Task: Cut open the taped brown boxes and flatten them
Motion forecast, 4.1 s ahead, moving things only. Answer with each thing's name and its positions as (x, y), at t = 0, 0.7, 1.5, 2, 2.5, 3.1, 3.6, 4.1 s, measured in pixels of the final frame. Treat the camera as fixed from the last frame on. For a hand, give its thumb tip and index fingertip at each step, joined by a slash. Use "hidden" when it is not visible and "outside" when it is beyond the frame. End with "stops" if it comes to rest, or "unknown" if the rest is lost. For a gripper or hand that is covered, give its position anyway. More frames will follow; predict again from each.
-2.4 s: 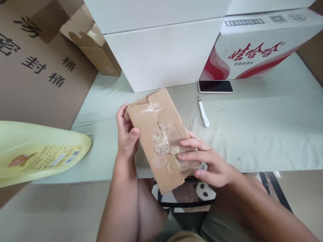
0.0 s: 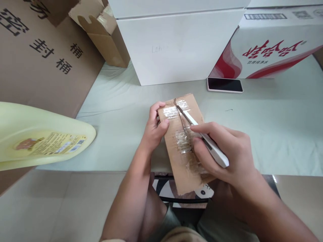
small taped brown cardboard box: (184, 143) (183, 143) (186, 145) (175, 142) (171, 108) (178, 108) (184, 106) (184, 104)
white utility knife: (203, 136) (201, 140) (210, 118) (214, 110) hidden hidden hidden hidden
left hand: (170, 120)/(164, 105) (170, 119)/(164, 106) (164, 121)/(161, 104) (137, 106)/(141, 110) (123, 105)/(130, 106) (152, 108)/(150, 99) (159, 113)/(160, 100) (157, 119)/(146, 99)
right hand: (198, 139)/(193, 138) (196, 145)/(190, 141) unknown

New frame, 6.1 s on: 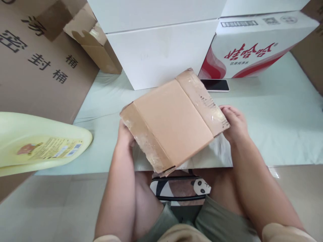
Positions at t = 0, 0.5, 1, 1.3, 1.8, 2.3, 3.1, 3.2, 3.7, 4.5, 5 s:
small taped brown cardboard box: (173, 122) (181, 149) (174, 142) (174, 131) (167, 100) (310, 53) (285, 59) stops
small taped brown cardboard box: (97, 42) (97, 42) (97, 42) (97, 42) (97, 42) (97, 42) (97, 42) (97, 42) (97, 42) (89, 65) (144, 117)
left hand: (140, 114)/(139, 116) (157, 130)/(152, 124) (139, 114)/(147, 119) (153, 125)/(152, 121) (140, 108)/(140, 107) (153, 120)/(159, 112) (150, 110)/(159, 109) (147, 110)/(155, 108) (109, 112)/(119, 112) (89, 115)/(94, 116) unknown
right hand: (220, 109)/(213, 113) (204, 117)/(202, 119) (197, 119)/(197, 119) (209, 108)/(207, 113) (193, 127)/(193, 126) (282, 117)/(271, 123) (276, 89)/(285, 86) (264, 89)/(272, 88) (134, 91)/(132, 86) (93, 68)/(94, 71) (192, 125)/(185, 125)

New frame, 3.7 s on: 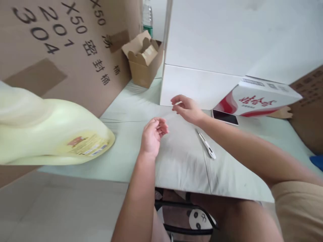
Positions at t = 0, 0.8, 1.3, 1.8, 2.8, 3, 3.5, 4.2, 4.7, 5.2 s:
small taped brown cardboard box: (144, 61) (139, 78) (184, 131) (202, 136) (199, 137) (200, 137) (200, 137) (200, 137) (200, 137) (201, 142)
left hand: (159, 121)/(163, 122) (134, 118)/(135, 120) unknown
right hand: (173, 107)/(171, 102) (145, 82)/(143, 83) (228, 148)/(227, 147) (239, 156)/(232, 147) (225, 152)/(216, 142) (224, 153)/(219, 139) (225, 153)/(216, 142) (226, 152)/(216, 142) (228, 154)/(215, 145) (231, 149)/(218, 141)

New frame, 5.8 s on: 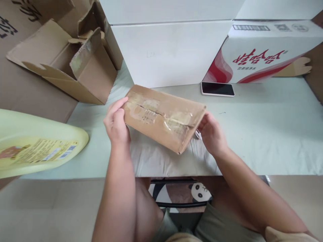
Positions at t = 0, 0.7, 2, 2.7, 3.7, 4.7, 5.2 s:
white utility knife: (198, 134) (198, 134) hidden (199, 117) (201, 134) (188, 126) (189, 125)
small taped brown cardboard box: (164, 118) (177, 95) (165, 129) (174, 139) (186, 139) stops
left hand: (121, 109)/(128, 99) (151, 114)/(159, 119) (146, 115)/(142, 113) (152, 118)/(147, 112) (172, 125)/(164, 116) stops
right hand: (208, 116)/(195, 115) (198, 136)/(187, 126) (184, 150)/(183, 141) (201, 120)/(201, 121) (202, 141)/(192, 138) (195, 146)/(193, 155) (196, 146)/(197, 157)

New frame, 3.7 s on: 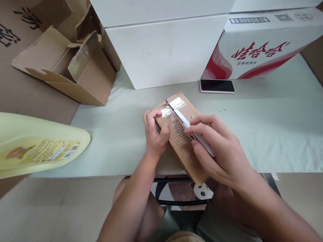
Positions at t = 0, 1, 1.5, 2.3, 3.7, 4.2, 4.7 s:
white utility knife: (194, 132) (181, 124) (181, 124) (190, 131) (194, 113) stops
small taped brown cardboard box: (183, 138) (184, 137) (184, 136) (184, 137) (144, 139) (168, 114) (180, 99)
right hand: (195, 139)/(186, 137) (189, 144)/(187, 153) (191, 144)/(191, 155) (203, 151)/(201, 159) (193, 134)/(177, 130) (197, 134)/(192, 108) (193, 125)/(192, 123)

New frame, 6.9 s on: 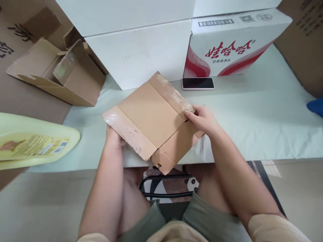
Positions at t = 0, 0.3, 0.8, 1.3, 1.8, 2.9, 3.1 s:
small taped brown cardboard box: (154, 122) (144, 108) (166, 91) outside (272, 49) hidden hidden
brown cardboard box with open flaps: (63, 74) (63, 74) (63, 74) (63, 74) (63, 74) (60, 83) (74, 84)
left hand: (118, 111)/(125, 114) (97, 109)/(109, 107) (97, 113)/(105, 104) (97, 111)/(103, 103) (96, 109)/(102, 100) (72, 119)/(73, 122) (59, 125)/(64, 126)
right hand: (184, 113)/(188, 116) (188, 104)/(193, 98) (211, 103)/(210, 112) (300, 125)/outside (276, 75)/(280, 72) (63, 99)/(61, 96) (80, 91)/(79, 92)

